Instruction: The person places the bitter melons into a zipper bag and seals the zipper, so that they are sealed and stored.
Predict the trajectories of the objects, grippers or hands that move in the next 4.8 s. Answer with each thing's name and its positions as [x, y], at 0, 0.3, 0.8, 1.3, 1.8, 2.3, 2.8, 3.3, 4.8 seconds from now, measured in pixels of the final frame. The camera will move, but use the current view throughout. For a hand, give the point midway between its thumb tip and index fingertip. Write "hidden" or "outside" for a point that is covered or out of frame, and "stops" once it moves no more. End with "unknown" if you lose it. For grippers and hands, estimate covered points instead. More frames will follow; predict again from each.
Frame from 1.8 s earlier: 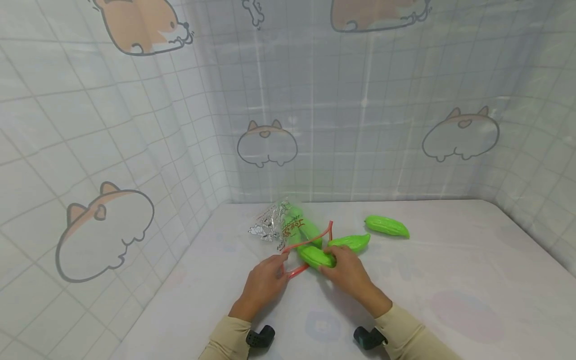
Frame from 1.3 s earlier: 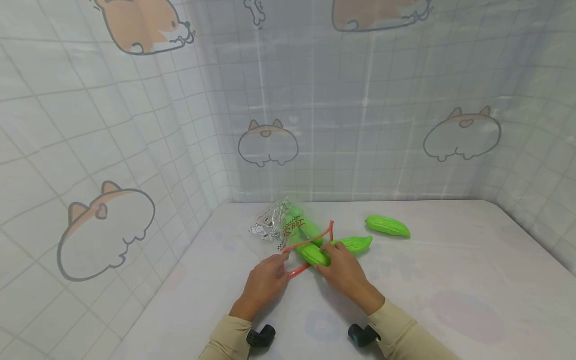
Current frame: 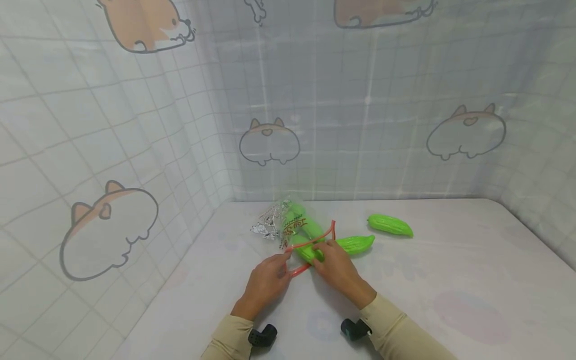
right hand: [301, 258] [300, 257] [298, 254] [299, 251] [299, 251] [303, 253] [310, 259] [326, 255] [365, 245]

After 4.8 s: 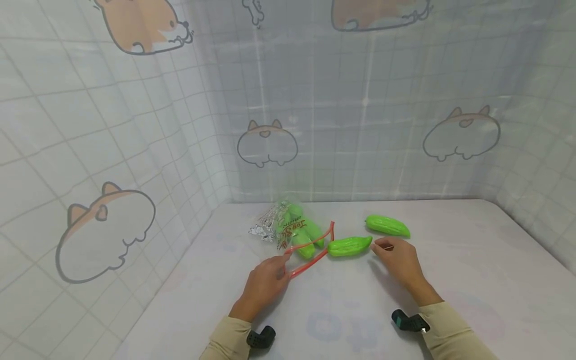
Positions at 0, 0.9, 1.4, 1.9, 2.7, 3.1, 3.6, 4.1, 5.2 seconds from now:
green bitter melon: [349, 246] [349, 247] [350, 246] [351, 248] [354, 247] [354, 248] [352, 249] [346, 250] [321, 263]
right hand: [364, 246] [356, 240] [355, 243] [354, 245] [352, 246] [351, 248] [349, 249] [343, 251] [318, 264]

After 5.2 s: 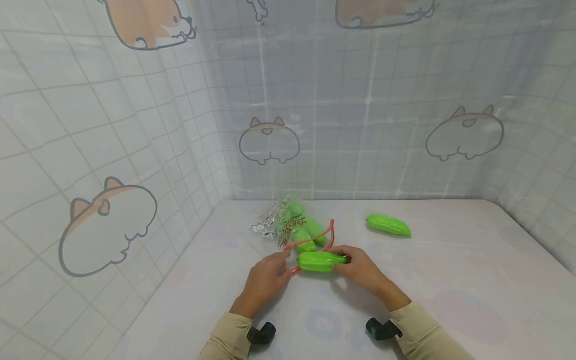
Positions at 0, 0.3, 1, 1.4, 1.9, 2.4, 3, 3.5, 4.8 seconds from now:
green bitter melon: [321, 261] [317, 262] [309, 259] [307, 258] [303, 257] [302, 257] [302, 258] [294, 252] [287, 245]
right hand: [318, 262] [313, 262] [304, 263] [299, 261] [292, 261] [297, 264] [297, 276] [290, 276] [281, 271]

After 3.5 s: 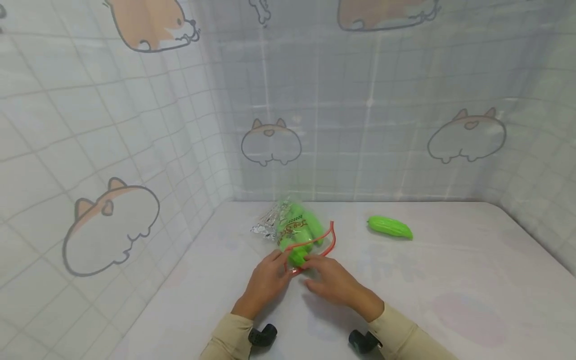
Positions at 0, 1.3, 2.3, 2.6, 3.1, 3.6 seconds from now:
right hand: [291, 277] [282, 271] [313, 261] [341, 246] unknown

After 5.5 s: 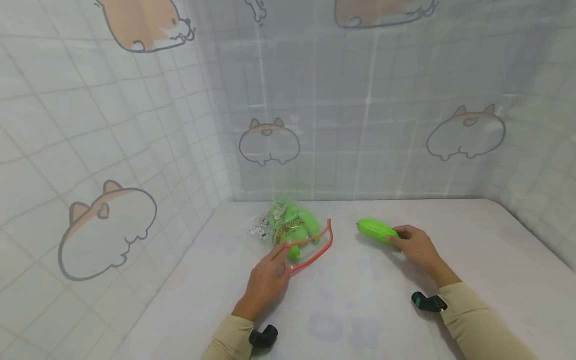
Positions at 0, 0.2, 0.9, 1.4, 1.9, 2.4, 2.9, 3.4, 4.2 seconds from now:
green bitter melon: [378, 231] [369, 236] [341, 247] [327, 251] [319, 251] [313, 252] [310, 251] stops
right hand: [379, 236] [368, 240] [341, 250] [325, 252] [316, 254] [308, 256] [302, 255] [300, 254] [308, 262]

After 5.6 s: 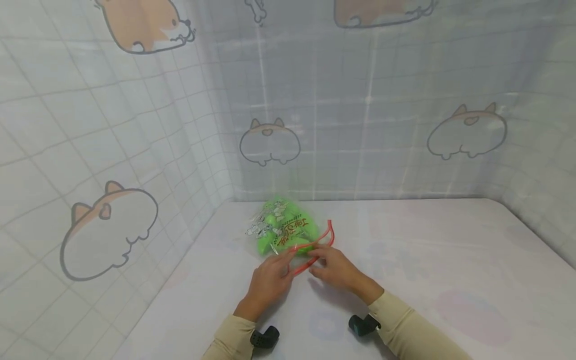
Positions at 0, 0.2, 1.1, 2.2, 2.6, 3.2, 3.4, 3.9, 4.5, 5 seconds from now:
left hand: [282, 263] [283, 263] [282, 276] [279, 285] [276, 284] [275, 285] [274, 287] [270, 282] [271, 275] [272, 271]
right hand: [297, 264] [296, 266] [299, 265] [302, 265] [293, 270] [286, 268] [285, 270] [285, 274] [278, 274] [277, 273]

